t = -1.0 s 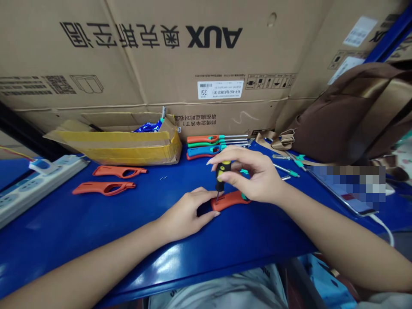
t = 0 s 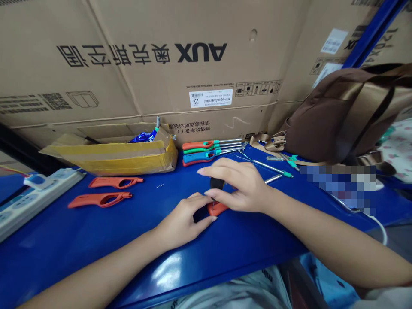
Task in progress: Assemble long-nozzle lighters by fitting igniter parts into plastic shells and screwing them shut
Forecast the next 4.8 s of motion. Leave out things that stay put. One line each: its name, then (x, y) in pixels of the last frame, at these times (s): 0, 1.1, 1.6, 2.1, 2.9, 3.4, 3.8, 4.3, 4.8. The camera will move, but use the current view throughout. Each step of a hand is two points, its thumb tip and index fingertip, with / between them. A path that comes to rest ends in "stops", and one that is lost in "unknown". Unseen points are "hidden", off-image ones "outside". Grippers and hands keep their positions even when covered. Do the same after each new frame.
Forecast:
black and yellow screwdriver: (216, 184) (219, 181) (229, 183) (223, 183) (223, 176) (259, 133) (266, 140) hidden hidden
orange long-nozzle lighter: (221, 207) (223, 205) (223, 205) (220, 206) (233, 201) (228, 198) (218, 161) (206, 153) (208, 153)
left hand: (215, 218)/(220, 206) (215, 217)/(220, 209) (215, 216)/(218, 207) (214, 216)/(218, 209) (216, 216)/(222, 202) (215, 219)/(221, 190) (217, 170)/(229, 152) (207, 154)/(211, 145) (208, 158)/(211, 151)
right hand: (208, 194)/(198, 175) (208, 190)/(202, 177) (209, 193)/(202, 177) (216, 190)/(194, 175) (211, 177)/(207, 165) (262, 123)/(274, 127) (254, 137)/(255, 136) (253, 155)/(254, 149) unknown

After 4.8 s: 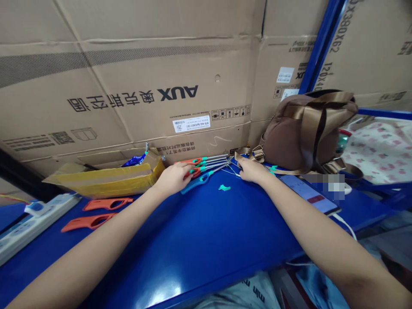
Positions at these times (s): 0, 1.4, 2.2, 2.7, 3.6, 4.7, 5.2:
orange lighter shell half: (89, 222) (89, 222) (89, 222) (116, 220) (171, 216) (177, 225) (181, 223)
left hand: (192, 175)/(196, 168) (196, 183)/(197, 178) (157, 207)/(167, 200) unknown

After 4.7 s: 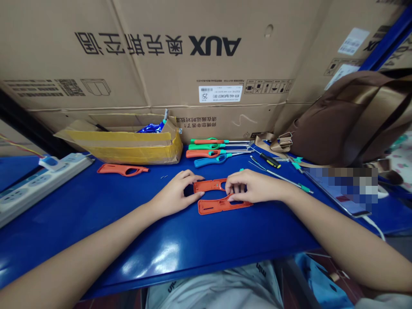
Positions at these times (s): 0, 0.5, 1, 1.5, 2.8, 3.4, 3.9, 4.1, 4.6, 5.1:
orange lighter shell half: (221, 205) (221, 203) (217, 201) (220, 198) (219, 195) (210, 195) (208, 196) (207, 197) (207, 198) (205, 200)
metal nozzle with igniter wires: (285, 179) (285, 179) (285, 179) hidden (242, 184) (237, 193) (236, 195) (237, 196) (237, 195) (232, 198)
left hand: (204, 192)/(206, 180) (203, 189)/(207, 180) (204, 200)/(215, 190) (203, 197)/(213, 191) (205, 203)/(215, 197) (202, 203)/(210, 199) (202, 203)/(210, 199) (204, 203)/(212, 199) (200, 206)/(205, 198) (205, 198)/(212, 192)
right hand: (229, 201)/(230, 198) (231, 197)/(225, 188) (227, 193)/(226, 192) (248, 168)/(247, 167) (240, 189)/(239, 187) (241, 193)/(236, 197) (234, 194)/(234, 198) (235, 197)/(239, 198) (233, 199)/(233, 195) (225, 204)/(223, 204)

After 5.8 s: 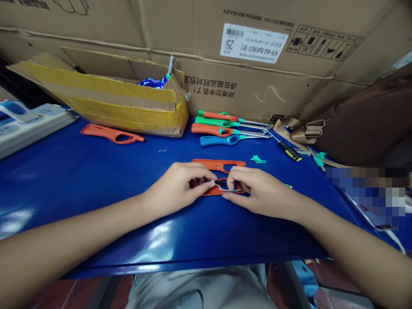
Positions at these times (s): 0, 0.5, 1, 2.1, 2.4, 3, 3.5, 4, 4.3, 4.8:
orange lighter shell half: (214, 191) (214, 189) (214, 186) (210, 187) (212, 186) (213, 187) (213, 186) (209, 186) (206, 186) (205, 187)
metal nozzle with igniter wires: (241, 191) (244, 186) (242, 192) (229, 188) (229, 188) (261, 189) (261, 189) hidden hidden hidden
teal plastic trigger: (258, 160) (258, 160) (258, 160) (258, 160) (258, 160) (257, 159) (234, 173) (222, 184) stops
left hand: (213, 185)/(218, 184) (211, 183)/(217, 181) (209, 181)/(217, 177) (215, 189)/(221, 180) (214, 190)/(221, 182) (209, 190)/(217, 185) (213, 186)/(216, 183) (208, 191)/(214, 184) stops
right hand: (227, 195)/(233, 193) (230, 191)/(232, 191) (229, 206)/(231, 202) (227, 183)/(217, 185) (229, 185)/(219, 186) (264, 161)/(264, 158) (243, 177)/(243, 178) (232, 187)/(232, 191) (231, 188)/(231, 192) (231, 188)/(231, 194)

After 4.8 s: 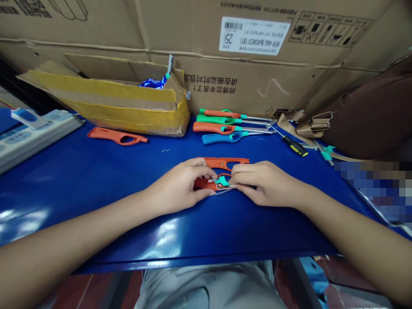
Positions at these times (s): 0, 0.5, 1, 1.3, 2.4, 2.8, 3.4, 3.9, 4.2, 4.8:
orange lighter shell half: (209, 185) (216, 186) stops
left hand: (211, 190)/(218, 180) (214, 190)/(222, 180) (213, 192)/(216, 184) (215, 191)/(219, 185) (217, 191)/(218, 195) (219, 190)/(220, 192) stops
right hand: (234, 185)/(234, 191) (238, 186)/(235, 190) (236, 183)/(232, 187) (240, 189)/(236, 191) (236, 188)/(236, 190) (237, 186)/(234, 189) (239, 190)/(235, 191) (240, 194)/(238, 196) stops

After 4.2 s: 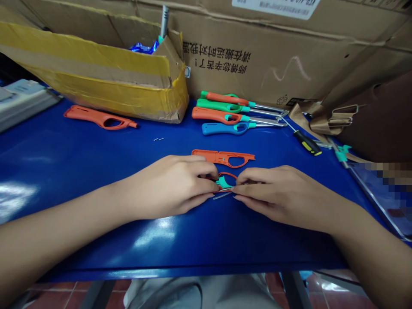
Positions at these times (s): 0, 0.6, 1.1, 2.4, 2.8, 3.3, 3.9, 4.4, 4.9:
teal plastic trigger: (223, 182) (223, 183) (222, 183) (224, 182) (223, 182) (224, 181) (238, 182) stops
left hand: (213, 194)/(222, 193) (212, 193)/(221, 193) (212, 192)/(219, 192) (214, 195)/(221, 194) (215, 193)/(218, 193) (215, 194)/(216, 194) (219, 186)/(226, 187) (218, 189)/(228, 184) (221, 167)/(227, 149)
right hand: (242, 198)/(239, 200) (240, 199)/(232, 199) (248, 199)/(237, 198) (243, 204)/(235, 201) (243, 204)/(234, 201) (244, 205)/(240, 203) (262, 143)/(262, 145) (320, 144)/(320, 139) (269, 143)/(266, 135)

